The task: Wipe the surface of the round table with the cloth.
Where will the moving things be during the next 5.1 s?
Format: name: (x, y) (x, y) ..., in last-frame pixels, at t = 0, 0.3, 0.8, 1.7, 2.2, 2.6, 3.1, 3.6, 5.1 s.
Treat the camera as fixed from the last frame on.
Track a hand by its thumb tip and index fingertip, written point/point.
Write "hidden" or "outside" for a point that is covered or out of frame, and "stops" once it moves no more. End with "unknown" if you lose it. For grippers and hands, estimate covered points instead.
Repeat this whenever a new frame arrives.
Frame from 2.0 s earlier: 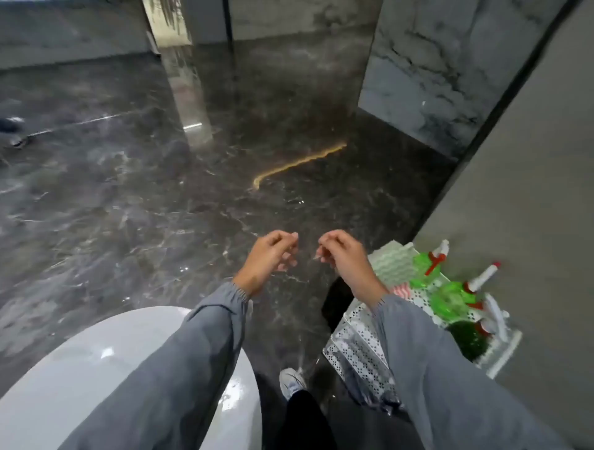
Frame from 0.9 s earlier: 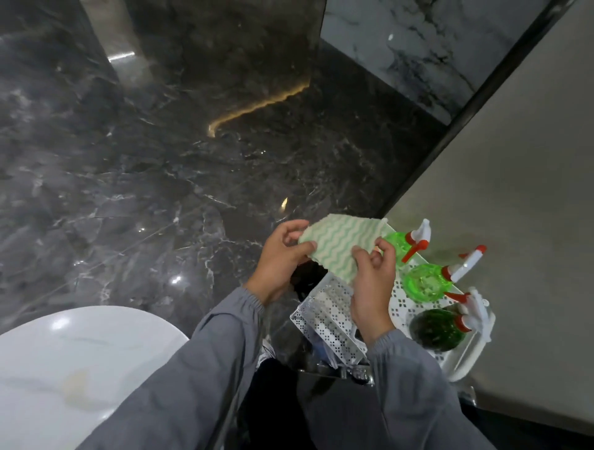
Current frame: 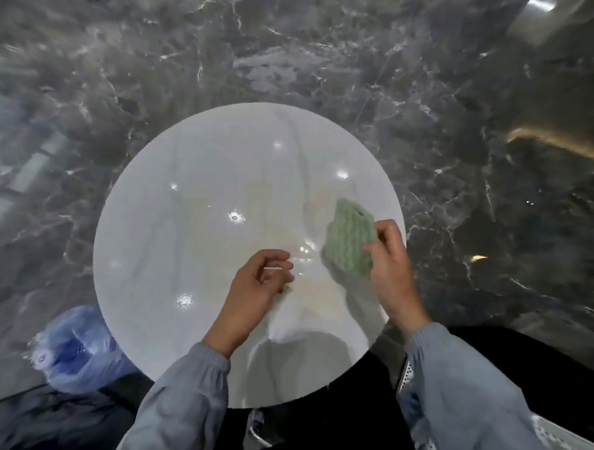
green wavy-striped cloth: (352, 238) (301, 287) (304, 360) (289, 409) (308, 397) (335, 361) (321, 384) (311, 404) (337, 329)
left hand: (283, 275)/(288, 260) (258, 299)/(265, 295) (237, 374)/(241, 377) (242, 362)/(240, 357) (242, 360)/(242, 358) (243, 357)/(244, 360) (242, 356)/(243, 358) (243, 355)/(244, 359) (245, 359)/(247, 362)
right hand: (368, 241)/(364, 238) (315, 292)/(302, 272) (295, 339)/(286, 313) (276, 389)/(261, 360) (293, 374)/(280, 339) (329, 336)/(315, 297) (327, 353)/(303, 324) (311, 371)/(291, 342) (324, 304)/(316, 271)

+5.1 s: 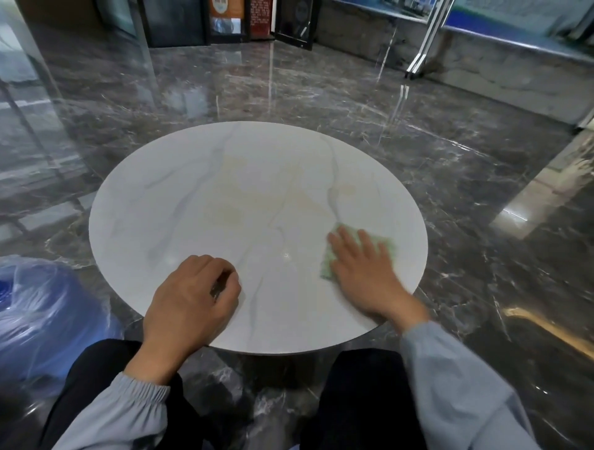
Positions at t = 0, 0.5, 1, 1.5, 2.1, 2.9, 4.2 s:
green wavy-striped cloth: (356, 252) (400, 236) (340, 255) (325, 276) (395, 225) (317, 275) (252, 293)
left hand: (231, 277)/(231, 283) (229, 280)/(231, 283) (230, 280)/(232, 284) (231, 280)/(232, 284) (230, 277)/(231, 282) (222, 273)/(224, 278) (176, 251)/(191, 252)
right hand: (338, 256)/(333, 230) (392, 237)/(395, 216) (321, 265)/(314, 234) (305, 288)/(296, 252) (378, 227)/(375, 208) (295, 287)/(288, 252) (223, 309)/(218, 267)

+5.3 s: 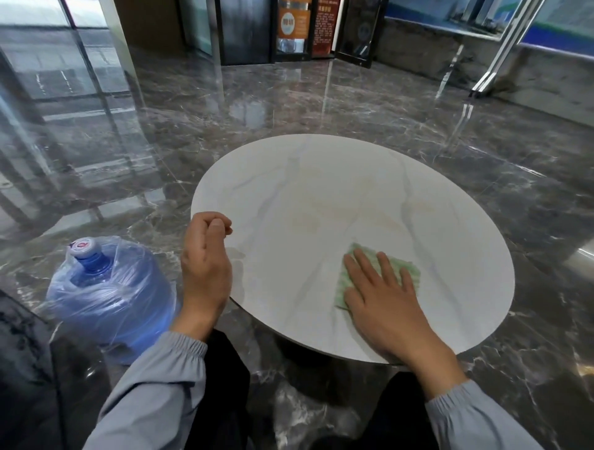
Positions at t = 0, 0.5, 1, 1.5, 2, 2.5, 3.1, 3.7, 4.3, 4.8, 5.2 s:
green wavy-striped cloth: (376, 278) (390, 283) (334, 292) (307, 305) (371, 295) (443, 294) (453, 290) (403, 287) (354, 285) (329, 276) (374, 263)
left hand: (214, 226)/(230, 226) (237, 227)/(247, 235) (244, 226)/(248, 238) (251, 230)/(249, 236) (264, 235)/(253, 237) (271, 242)/(260, 242) (264, 242)/(259, 245) (270, 244)/(265, 245) stops
right hand: (352, 286)/(349, 251) (365, 290)/(362, 257) (311, 300)/(307, 262) (273, 324)/(274, 280) (332, 303)/(337, 265) (414, 290)/(415, 264) (430, 287)/(431, 261) (379, 287)/(376, 258) (331, 288)/(328, 254) (304, 285)/(297, 251) (347, 265)/(346, 237)

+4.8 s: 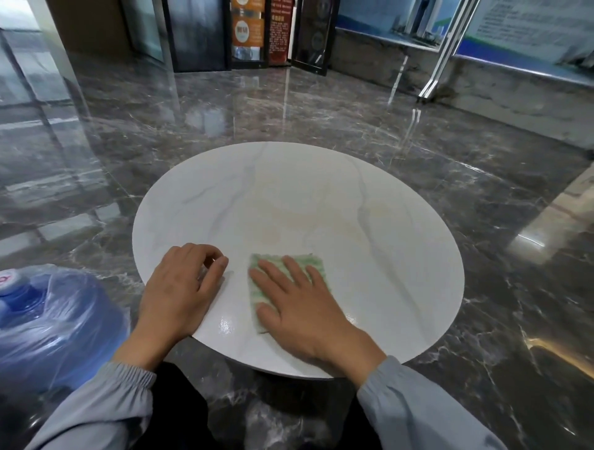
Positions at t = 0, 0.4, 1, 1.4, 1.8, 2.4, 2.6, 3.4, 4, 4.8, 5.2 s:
green wavy-striped cloth: (288, 289) (333, 270) (356, 277) (259, 337) (257, 330) (209, 283) (249, 328) (202, 273) (209, 282) (173, 238) (223, 309)
left hand: (221, 258)/(220, 263) (222, 259)/(221, 262) (220, 260)/(220, 264) (214, 258)/(212, 261) (303, 335)/(300, 307) (246, 291)/(244, 258) (280, 343)/(290, 301) (230, 273)/(236, 242) (237, 282)/(245, 249) (203, 237)/(200, 213) (254, 321)/(261, 276)
right hand: (261, 302)/(252, 266) (307, 275)/(304, 245) (329, 283)/(327, 251) (227, 350)/(221, 305) (317, 315)/(309, 302) (311, 319)/(310, 314) (311, 317)/(310, 307) (308, 319)/(308, 307) stops

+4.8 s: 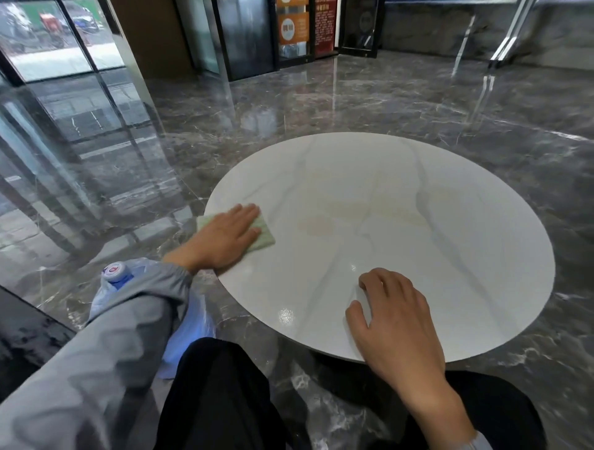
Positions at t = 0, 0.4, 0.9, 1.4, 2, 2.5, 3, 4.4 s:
green wavy-striped cloth: (235, 231) (282, 294) (233, 206) (282, 297) (276, 270) (248, 231) (293, 296) (263, 253)
left hand: (260, 229)/(257, 208) (310, 305)/(315, 264) (241, 202)/(225, 191) (313, 309)/(309, 265) (305, 274)/(296, 237) (272, 230)/(261, 207) (325, 307)/(317, 260) (295, 251)/(277, 225)

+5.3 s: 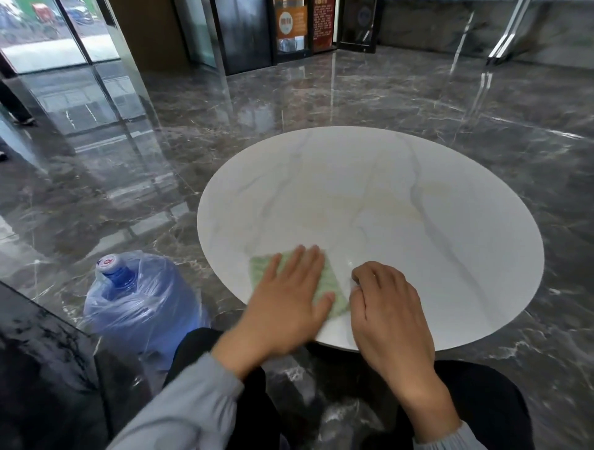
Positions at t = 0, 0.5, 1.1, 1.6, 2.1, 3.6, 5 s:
green wavy-striped cloth: (297, 285) (232, 227) (292, 297) (227, 194) (266, 269) (315, 291) (349, 263)
left hand: (331, 293)/(320, 252) (256, 225)/(247, 202) (319, 312)/(323, 265) (242, 191)/(226, 180) (294, 274)/(289, 236) (355, 306)/(349, 264) (274, 240)/(273, 234)
right hand: (365, 291)/(356, 286) (365, 291)/(356, 286) (363, 296)/(355, 285) (362, 298)/(355, 286) (362, 300)/(357, 288) (367, 294)/(357, 280) (317, 262)/(324, 230)

